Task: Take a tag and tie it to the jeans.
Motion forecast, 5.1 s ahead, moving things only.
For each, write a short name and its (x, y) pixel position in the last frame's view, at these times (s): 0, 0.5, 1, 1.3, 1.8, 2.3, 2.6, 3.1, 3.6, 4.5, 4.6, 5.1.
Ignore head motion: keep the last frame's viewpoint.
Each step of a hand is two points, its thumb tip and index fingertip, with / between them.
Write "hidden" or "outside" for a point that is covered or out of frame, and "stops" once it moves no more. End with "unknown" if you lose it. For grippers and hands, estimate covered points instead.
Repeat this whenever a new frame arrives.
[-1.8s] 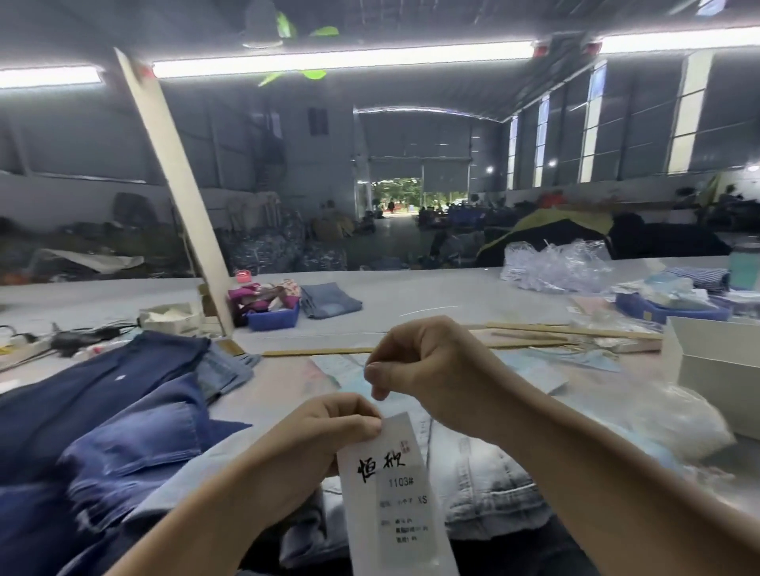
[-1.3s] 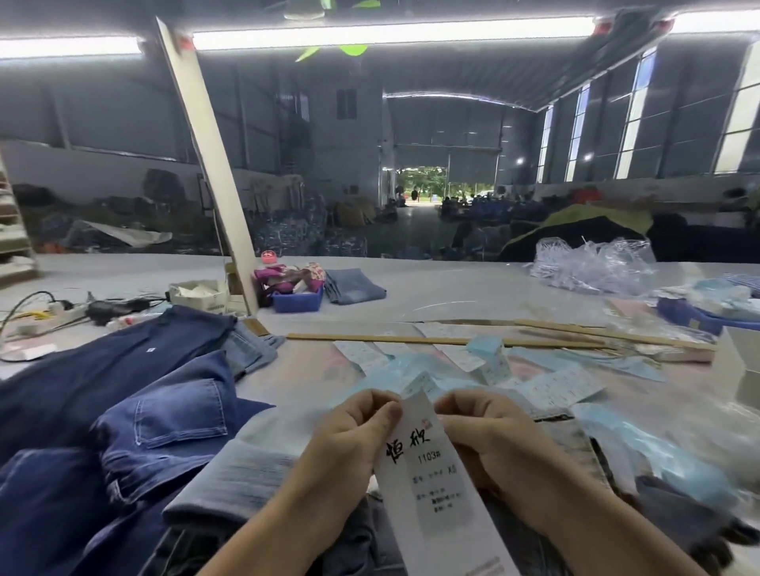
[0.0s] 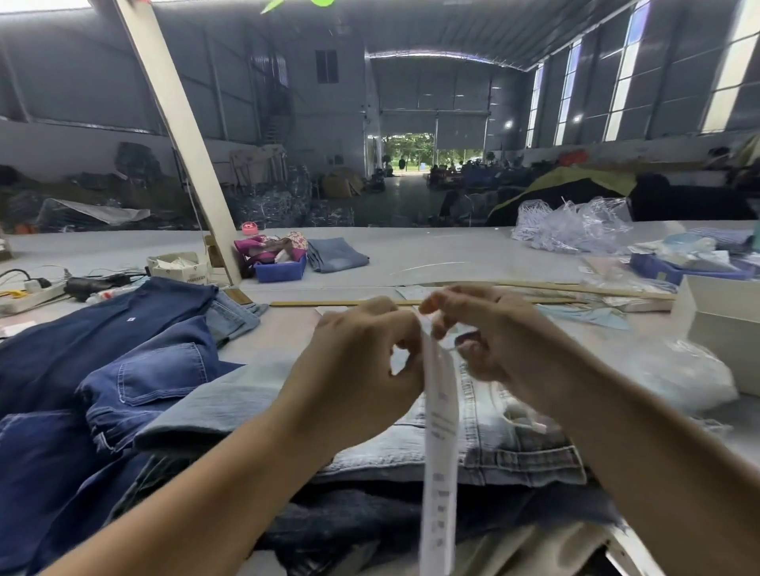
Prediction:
white paper hang tag: (439, 457) (573, 511) (625, 535) (666, 560) (656, 547) (607, 545) (606, 552) (613, 549) (636, 522) (633, 507) (618, 514) (638, 511)
white tag string: hidden (556, 367) (636, 432) (640, 456) (565, 389) hidden hidden hidden (565, 389) (611, 379) (599, 398) (606, 395)
light blue jeans: (380, 445) (380, 445) (380, 445) (330, 404) (334, 398) (311, 397) (314, 398) (317, 399) (348, 399) stops
left hand: (430, 352)/(419, 361) (546, 346)/(546, 356) (569, 501)/(556, 459) (567, 464)/(553, 437) (537, 373)/(531, 381) (521, 401)/(516, 388) (495, 395)/(519, 388) (519, 388)/(513, 388) (523, 312)/(536, 319) (621, 325)/(640, 336) (618, 327)/(638, 340) (615, 354)/(633, 361)
right hand: (424, 305)/(418, 322) (559, 405)/(558, 402) (610, 418)/(609, 429) (599, 437)/(594, 444) (581, 405)/(572, 427) (510, 396)/(530, 418) (507, 389)/(552, 427) (512, 393)/(548, 425) (608, 412)/(564, 399) (629, 393)/(646, 398) (624, 404)/(611, 397) (654, 389)/(632, 368)

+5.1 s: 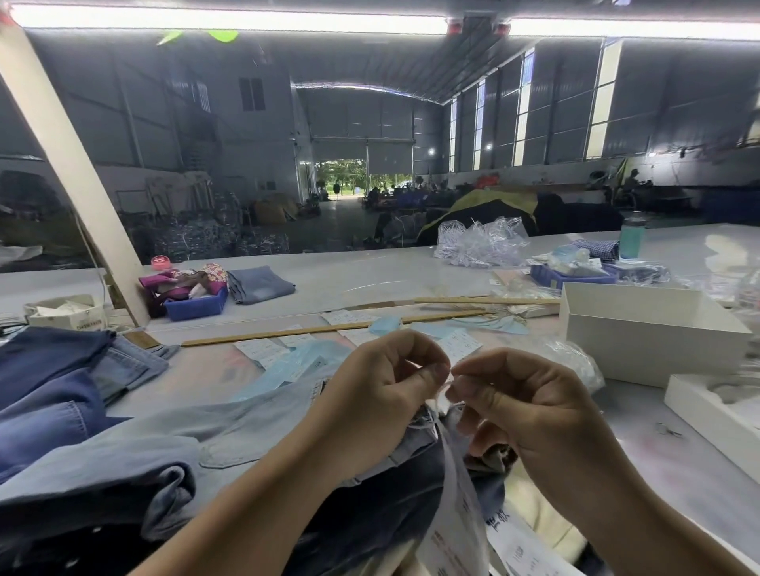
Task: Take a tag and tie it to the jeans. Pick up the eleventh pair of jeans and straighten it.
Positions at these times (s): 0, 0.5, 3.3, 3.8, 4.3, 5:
white tag string: (436, 406) (443, 393) hidden hidden hidden hidden
dark blue jeans: (47, 416) (47, 416) (60, 341) (77, 378) (9, 437) outside
left hand: (450, 367)/(458, 372) (445, 378)/(452, 366) (25, 292)/(22, 296) (79, 312)/(96, 336) (32, 379)/(28, 414) outside/(5, 429)
right hand: (463, 397)/(450, 380) (462, 391)/(446, 374) (99, 380)/(113, 380) (106, 366)/(129, 353) (99, 416)/(66, 362) (105, 441)/(85, 368)

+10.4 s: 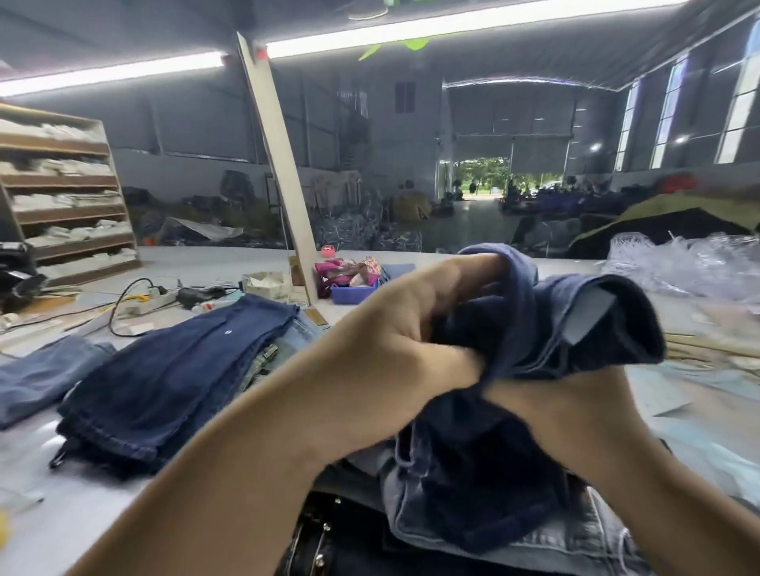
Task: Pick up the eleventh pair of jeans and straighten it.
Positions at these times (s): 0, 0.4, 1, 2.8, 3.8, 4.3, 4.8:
dark blue jeans: (505, 398) (535, 343) (487, 334) (493, 386) (490, 351) (491, 368) (540, 336)
left hand: (477, 368)/(529, 283) (362, 412)/(370, 365) (296, 360)/(290, 339) (257, 379)/(246, 396) (237, 370)/(246, 353) (204, 453)/(267, 444) (357, 413)/(390, 374)

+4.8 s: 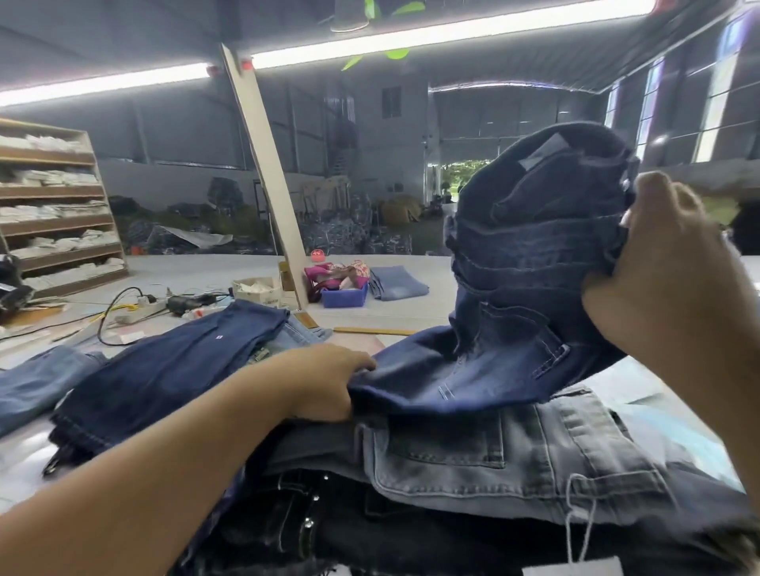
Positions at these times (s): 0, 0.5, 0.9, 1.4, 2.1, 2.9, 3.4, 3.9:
dark blue jeans: (511, 327) (524, 354) (593, 343) (520, 339) (500, 359) (428, 379) (444, 392) (450, 401)
left hand: (347, 406)/(378, 369) (391, 441)/(391, 414) (430, 382)/(428, 373) (524, 382)/(524, 390) (404, 370)/(389, 329) (484, 442)/(481, 412) (512, 487)/(479, 426) (507, 493)/(463, 425)
right hand: (593, 268)/(619, 215) (641, 312)/(647, 254) outside (583, 259)/(596, 250) (370, 402)/(423, 413) (459, 399)/(454, 410) (460, 433)/(474, 445) (481, 436)/(498, 443)

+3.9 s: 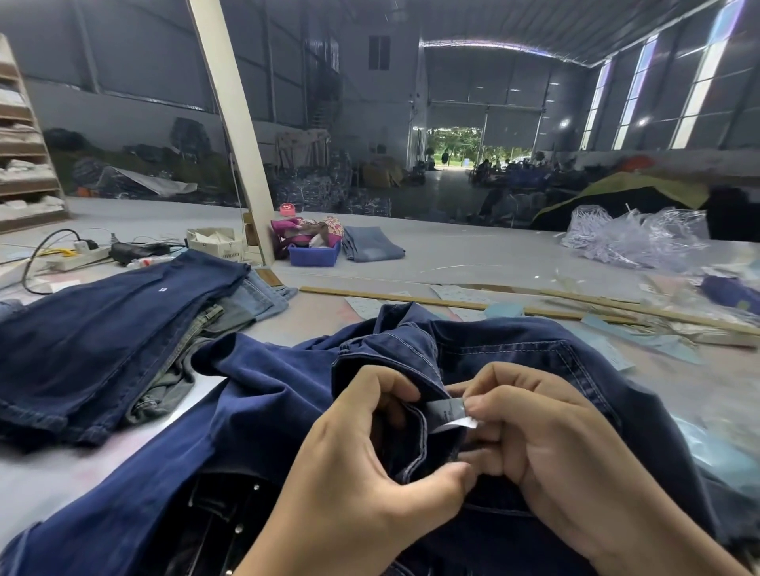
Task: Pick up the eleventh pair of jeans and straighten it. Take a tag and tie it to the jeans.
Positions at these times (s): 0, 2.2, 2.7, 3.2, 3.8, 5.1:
dark blue jeans: (416, 368) (455, 361) stops
blue-backed strip of sticker labels: hidden (555, 364) (555, 364) (555, 364) (538, 367) (515, 366)

